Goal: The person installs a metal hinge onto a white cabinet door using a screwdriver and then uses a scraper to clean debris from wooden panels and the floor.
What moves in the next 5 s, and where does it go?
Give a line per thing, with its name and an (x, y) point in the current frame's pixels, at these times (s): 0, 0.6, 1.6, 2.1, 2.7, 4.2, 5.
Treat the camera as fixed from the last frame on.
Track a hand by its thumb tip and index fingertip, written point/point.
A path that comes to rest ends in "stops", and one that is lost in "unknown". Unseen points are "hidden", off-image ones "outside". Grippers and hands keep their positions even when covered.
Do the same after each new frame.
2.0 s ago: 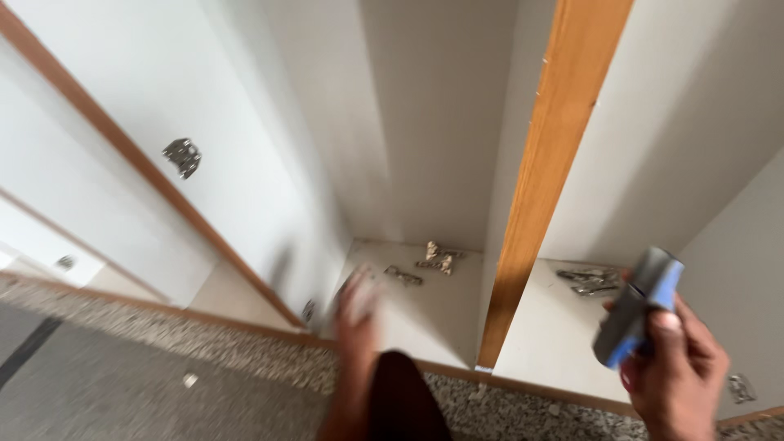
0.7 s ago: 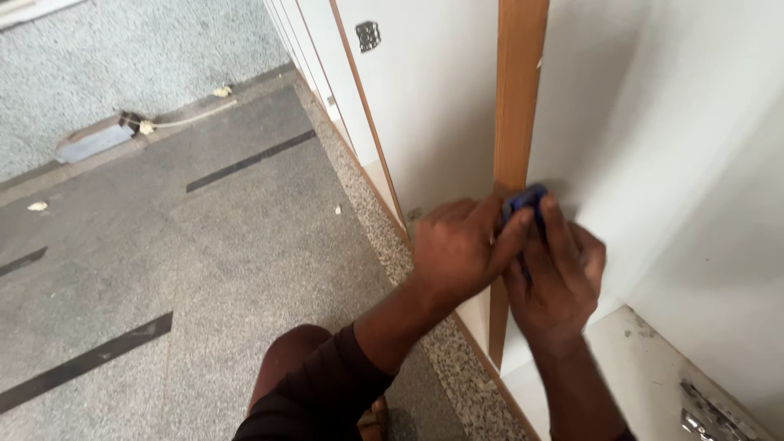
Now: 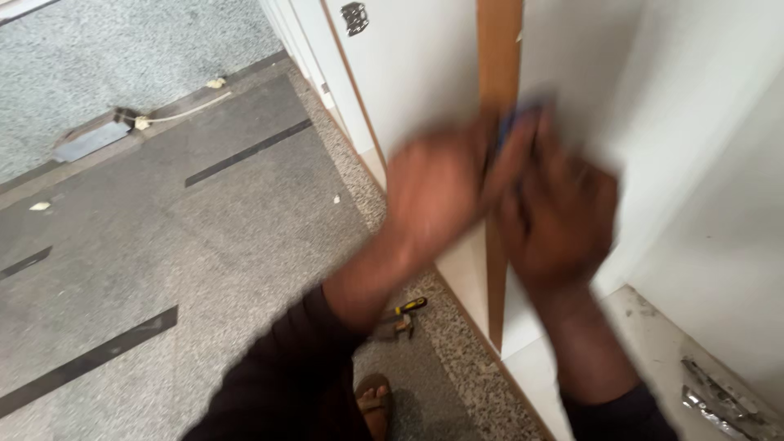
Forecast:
blue and red hand plane: (519, 137) (513, 209) (547, 53) (532, 67) outside hidden outside
left hand: (519, 139)/(491, 133) (524, 212)/(498, 198) outside/(482, 16) (534, 51)/(491, 56) outside outside outside
right hand: (498, 177)/(522, 139) (484, 237)/(508, 202) (530, 79)/(551, 2) (522, 125)/(539, 69) (544, 58)/outside unknown

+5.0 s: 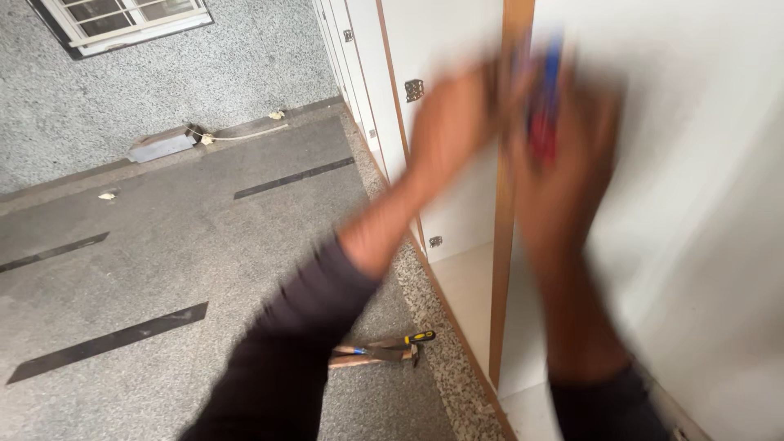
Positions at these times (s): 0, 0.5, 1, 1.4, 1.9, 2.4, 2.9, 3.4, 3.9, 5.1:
blue and red hand plane: (544, 98) (529, 36) outside (513, 252) (551, 112) (528, 391) (521, 250) (529, 255) (545, 245) (537, 272)
left hand: (530, 97)/(506, 85) (531, 93)/(508, 90) (532, 66)/(504, 72) (518, 223)/(503, 222) (543, 143)/(520, 147) (499, 397)/(489, 388) (518, 286)/(497, 264) (516, 282)/(498, 256) (523, 267)/(502, 245) (521, 290)/(502, 272)
right hand: (517, 132)/(558, 87) (529, 50)/outside (526, 22)/outside (485, 249)/(531, 211) (513, 128)/(567, 87) (559, 371)/(552, 365) (493, 256)/(520, 246) (502, 253)/(532, 246) unknown

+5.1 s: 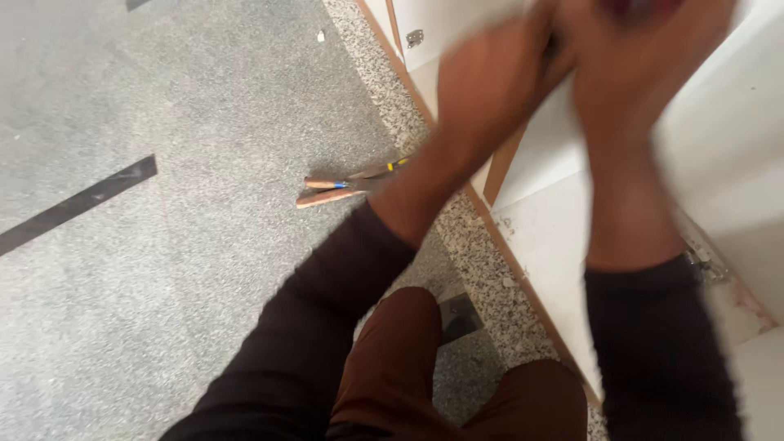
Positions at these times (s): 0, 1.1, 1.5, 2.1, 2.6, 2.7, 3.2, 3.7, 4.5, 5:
blue and red hand plane: (619, 10) (537, 135) (583, 74) (557, 110) (541, 133) (535, 142) (511, 179) (582, 199) (552, 100) (535, 149)
left hand: (573, 55)/(543, 27) (524, 157)/(508, 138) (545, 101)/(528, 73) (548, 100)/(534, 77) (524, 159)/(507, 142) (535, 143)/(519, 129) (496, 195)/(485, 182) (532, 140)/(501, 94) (528, 144)/(513, 125) (519, 172)/(504, 155)
right hand: outside (501, 131)/(552, 126) unknown

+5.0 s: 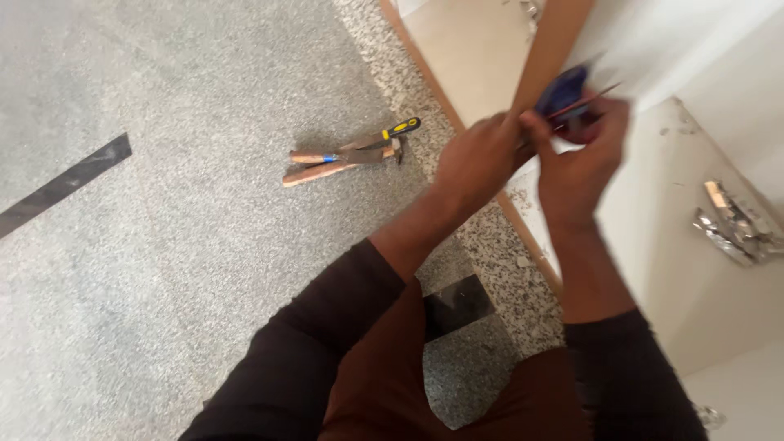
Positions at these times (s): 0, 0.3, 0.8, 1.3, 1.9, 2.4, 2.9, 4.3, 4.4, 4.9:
blue and red hand plane: (565, 108) (602, 53) (537, 146) (548, 135) (564, 87) (554, 113) (520, 166) (517, 165) (512, 173) (544, 126)
left hand: (540, 141)/(520, 119) (557, 94)/(532, 79) (521, 166)/(505, 152) (524, 159)/(511, 141) (530, 132)/(512, 107) (527, 150)/(511, 129) (503, 186)/(493, 169) (504, 180)/(495, 166) (504, 179)/(495, 165) (525, 155)/(511, 136)
right hand: (524, 114)/(581, 97) (534, 81)/(600, 62) (508, 147)/(551, 136) (516, 138)/(559, 135) (530, 109)/(588, 88) (519, 128)/(561, 121) (496, 166)/(526, 159) (497, 163)/(528, 152) (492, 167)/(522, 156) (514, 127)/(556, 114)

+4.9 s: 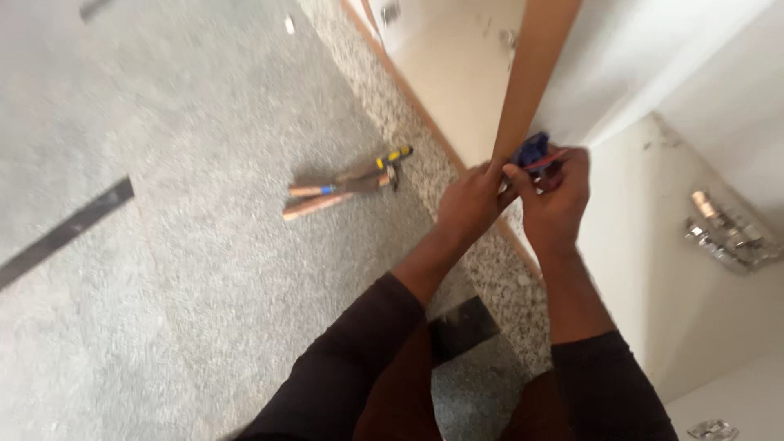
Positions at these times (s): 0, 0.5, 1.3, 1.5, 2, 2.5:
blue and red hand plane: (533, 160) (581, 84) (523, 181) (522, 178) (512, 192) (519, 187)
left hand: (517, 188)/(502, 169) (545, 134)/(526, 94) (508, 199)/(498, 184) (509, 198)/(499, 181) (501, 207)/(490, 193) (507, 200)/(496, 188)
right hand: (503, 165)/(542, 151) (539, 124)/(588, 101) (496, 186)/(531, 175) (498, 183)/(534, 173) (490, 193)/(522, 182) (499, 189)/(526, 177)

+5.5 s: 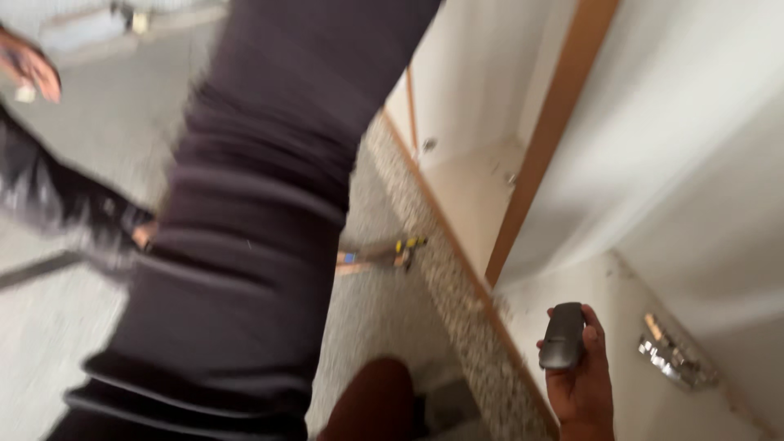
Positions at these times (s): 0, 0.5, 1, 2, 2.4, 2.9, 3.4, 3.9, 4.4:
blue and red hand plane: (564, 336) (537, 388) (549, 394) (554, 400) (553, 403) (579, 406) (589, 360) (578, 347) (578, 347)
right hand: (593, 331)/(583, 308) (555, 379)/(554, 366) (566, 386)/(569, 375) (563, 391)/(571, 381) (563, 394)/(572, 384) (578, 393)/(602, 391) (577, 366)/(592, 344) (520, 364)/(544, 347) (485, 374)/(519, 350)

